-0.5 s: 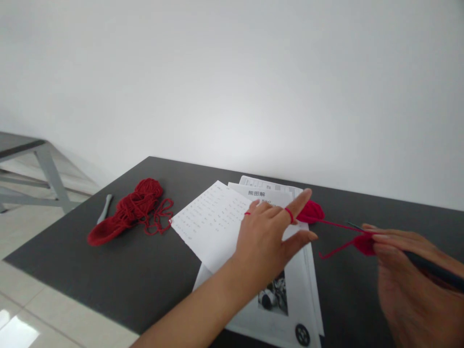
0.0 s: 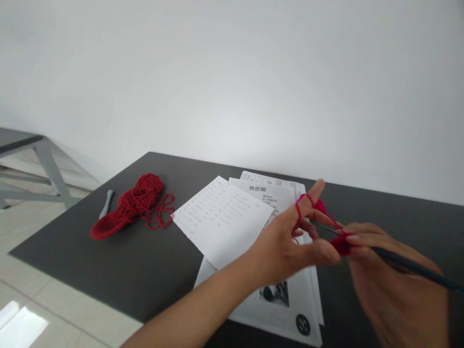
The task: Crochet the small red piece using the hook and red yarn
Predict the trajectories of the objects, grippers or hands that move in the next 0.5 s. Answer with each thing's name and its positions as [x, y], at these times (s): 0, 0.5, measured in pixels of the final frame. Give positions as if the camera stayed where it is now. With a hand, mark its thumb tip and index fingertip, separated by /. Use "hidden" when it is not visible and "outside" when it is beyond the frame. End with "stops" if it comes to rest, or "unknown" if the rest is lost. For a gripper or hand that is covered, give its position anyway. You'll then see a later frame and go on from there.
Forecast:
small red crochet piece: [342, 245] [330, 239]
left hand: [354, 250]/[336, 200] [339, 245]/[310, 177]

